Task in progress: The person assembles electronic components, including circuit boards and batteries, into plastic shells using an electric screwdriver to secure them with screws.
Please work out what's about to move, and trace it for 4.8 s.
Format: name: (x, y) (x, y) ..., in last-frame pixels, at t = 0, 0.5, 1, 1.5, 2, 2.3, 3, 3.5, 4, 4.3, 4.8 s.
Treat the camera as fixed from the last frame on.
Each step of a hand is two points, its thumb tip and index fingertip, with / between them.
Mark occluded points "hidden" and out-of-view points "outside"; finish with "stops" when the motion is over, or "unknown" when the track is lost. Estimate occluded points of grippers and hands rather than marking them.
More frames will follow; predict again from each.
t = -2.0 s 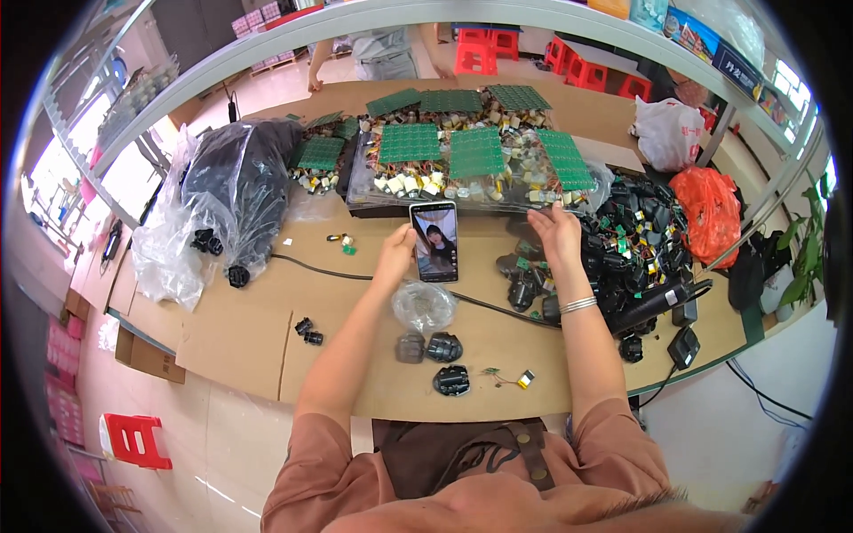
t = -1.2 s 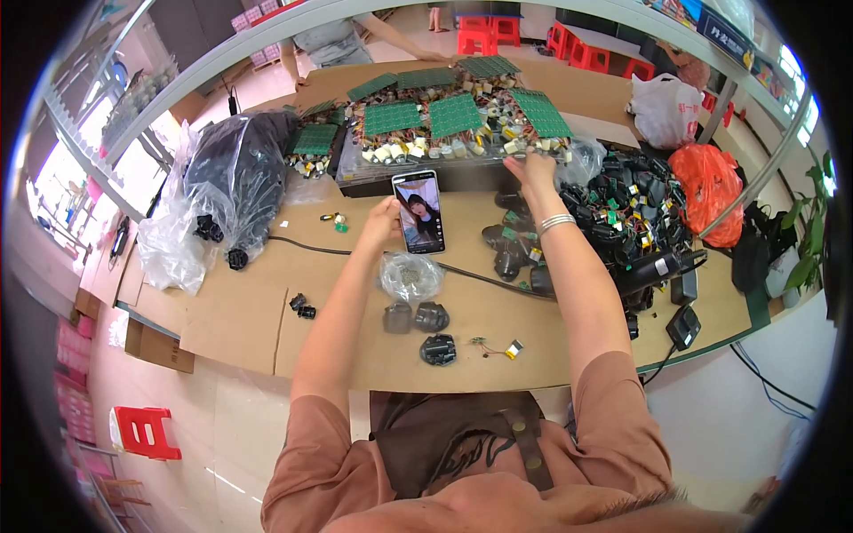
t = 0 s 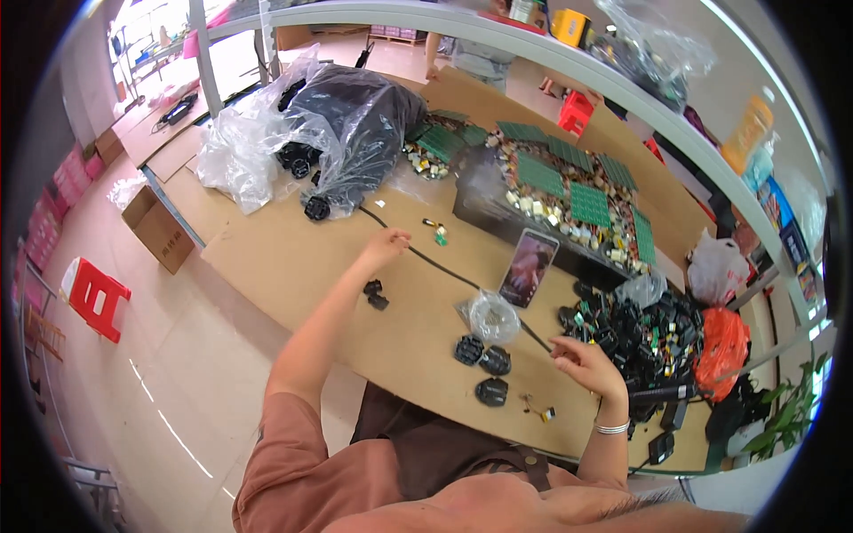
left hand: (402, 237)/(409, 235) (459, 184)/(458, 194) (474, 190)/(470, 194) (474, 187)/(472, 189) (475, 189)/(474, 184) (473, 190)/(470, 188) (378, 165)/(369, 154) (358, 135)/(357, 137) (362, 133)/(360, 135) (352, 137)/(350, 139) (374, 151)/(371, 141)
right hand: (559, 360)/(555, 341) (480, 220)/(470, 207) (472, 170)/(473, 171) (465, 175)/(469, 178) (468, 174)/(468, 175) (467, 176)/(467, 176) (446, 155)/(450, 154) (461, 164)/(460, 170) (466, 165)/(461, 170) (454, 172)/(449, 175) (435, 166)/(436, 172)

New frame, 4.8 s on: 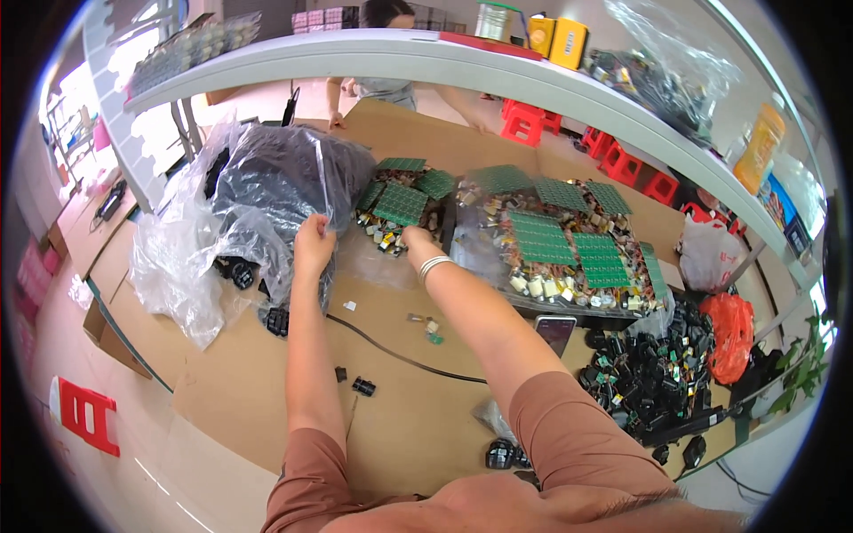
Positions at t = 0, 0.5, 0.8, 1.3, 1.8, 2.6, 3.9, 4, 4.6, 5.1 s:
large clear bag of black shells: (288, 193) (306, 200) (383, 369) stops
black electric screwdriver: hidden hidden (693, 425) (693, 425) (677, 416) (686, 448) (671, 455) (668, 449) (640, 445) (642, 465)
left hand: (325, 236)/(318, 225) (352, 216)/(350, 209) (358, 277)/(365, 272) (416, 460)/(420, 450) (371, 468)/(376, 460) unknown
right hand: (398, 233)/(400, 238) (348, 294)/(343, 285) (402, 449)/(394, 447) (651, 459)/(655, 450) (676, 417)/(692, 409) (593, 500)/(595, 493) (689, 461)/(686, 414) (689, 449)/(686, 403) (653, 444)/(666, 403) (667, 476)/(676, 431)

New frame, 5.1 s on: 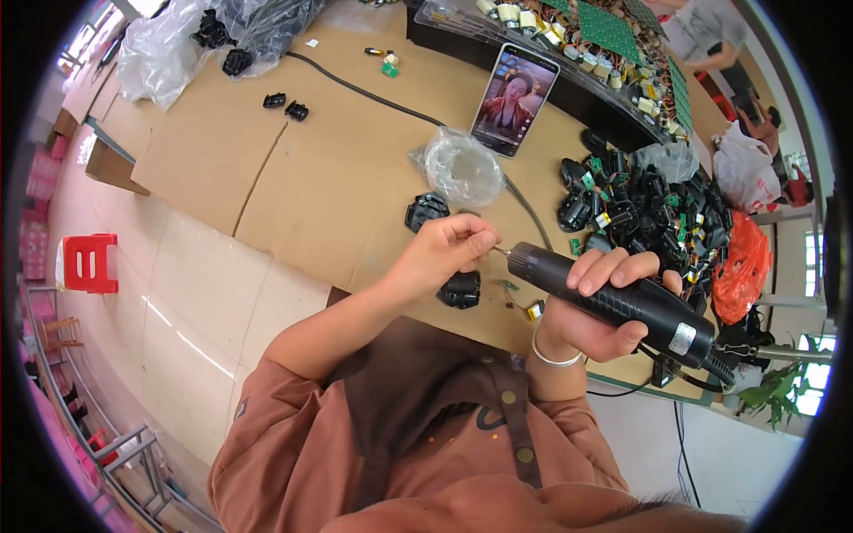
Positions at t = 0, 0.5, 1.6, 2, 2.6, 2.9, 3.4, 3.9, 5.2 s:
black electric screwdriver: (613, 301) (610, 312) (538, 283) (534, 279) (538, 269) (537, 280) (609, 305) (621, 309) (613, 315)
black plastic shell: (460, 289) (460, 289) (451, 284) (448, 283) (446, 277) (447, 281) (454, 285) stops
left hand: (492, 236)/(497, 241) (483, 242)/(497, 254) (466, 314)/(461, 293) (460, 305)/(462, 297) (458, 304)/(462, 296) (469, 311)/(464, 292) (463, 176)/(463, 170) (469, 162)/(466, 154) (471, 165)/(474, 161)
right hand: (645, 349)/(678, 272) (644, 365)/(683, 286) (549, 320)/(577, 243) (549, 316)/(564, 242) (551, 285)/(568, 250) (544, 291)/(560, 240) (644, 314)/(652, 254) (652, 313)/(662, 268) (657, 330)/(666, 280)

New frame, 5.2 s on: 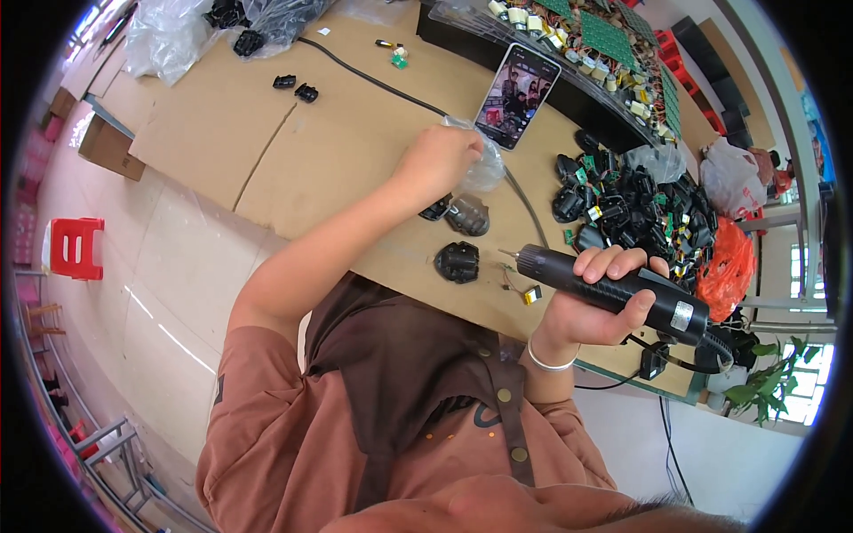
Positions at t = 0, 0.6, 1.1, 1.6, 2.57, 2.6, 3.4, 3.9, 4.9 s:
black electric screwdriver: (613, 288) (619, 301) (598, 310) (555, 303) (525, 285) (524, 284) (527, 278) (626, 310) (561, 275)
black plastic shell: (457, 263) (457, 263) (457, 263) (458, 261) (455, 259) (455, 258) (455, 259) (473, 283) (468, 279)
left hand: (474, 154)/(476, 151) (484, 230)/(487, 226) (473, 270)/(480, 272) (456, 289)/(461, 250) (452, 291)/(462, 259) (452, 291)/(462, 259) (454, 289)/(461, 256) (474, 309)/(475, 273) (475, 295)/(473, 265)
right hand: (655, 301)/(660, 257) (663, 328)/(672, 272) (645, 348)/(655, 280) (575, 333)/(597, 261) (537, 318)/(553, 251) (536, 315)/(552, 251) (544, 303)/(553, 245) (682, 357)/(677, 261) (575, 286)/(587, 239)

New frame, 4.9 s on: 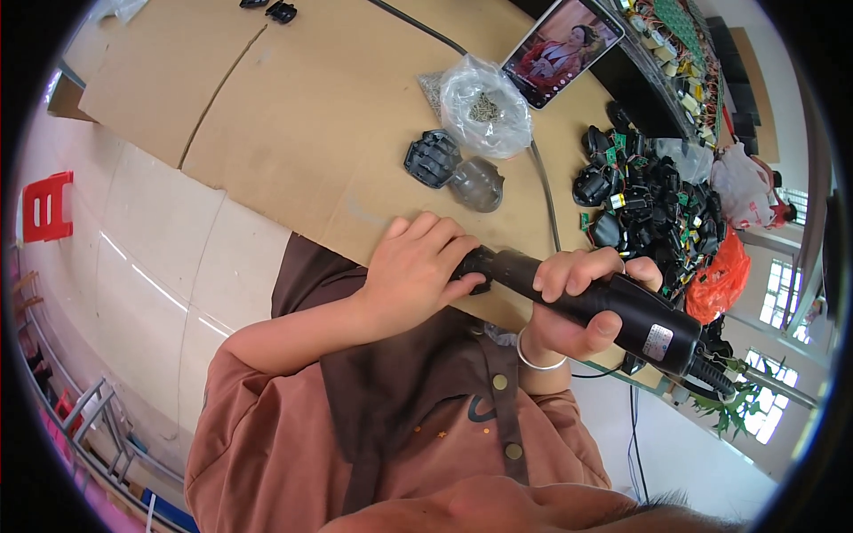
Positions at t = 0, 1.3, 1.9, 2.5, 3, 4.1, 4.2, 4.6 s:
right hand: (615, 327)/(634, 262) (618, 346)/(630, 261) (633, 329)/(624, 245) (640, 374)/(643, 251) (639, 361)/(621, 257) (628, 354)/(642, 250) (628, 343)/(633, 259) (634, 339)/(635, 263)

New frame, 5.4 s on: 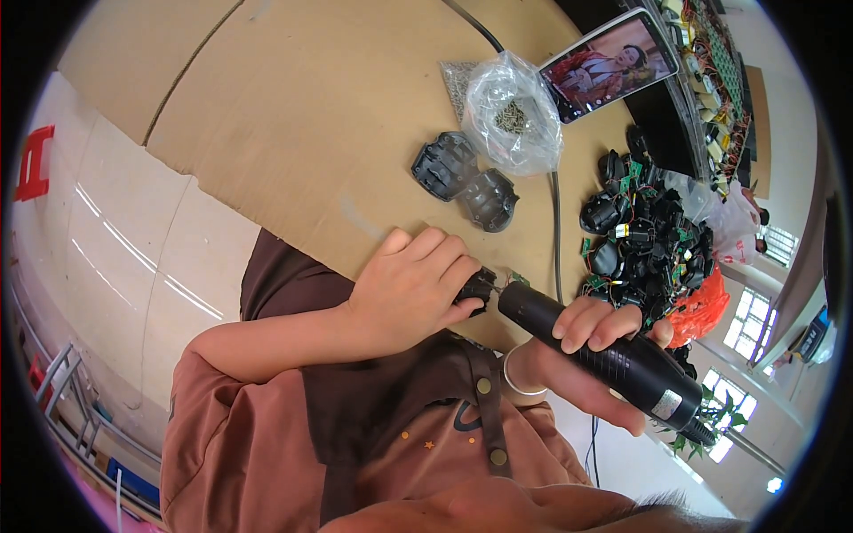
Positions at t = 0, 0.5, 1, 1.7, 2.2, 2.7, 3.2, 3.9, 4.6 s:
black electric screwdriver: (602, 348) (603, 348) (603, 348) (598, 350) (601, 342) (634, 388) (603, 399) (617, 347) (642, 359)
black plastic shell: (476, 289) (477, 289) (477, 289) (476, 289) (475, 288) (475, 290) (718, 289) hidden hidden
right hand: (639, 436)/(670, 325) (642, 439)/(682, 318) (635, 426)/(658, 334) (632, 426)/(662, 325) (632, 413)/(635, 325) (653, 459)/(689, 390) (610, 436)/(642, 382) (637, 379)/(658, 312) (576, 324)/(599, 318)

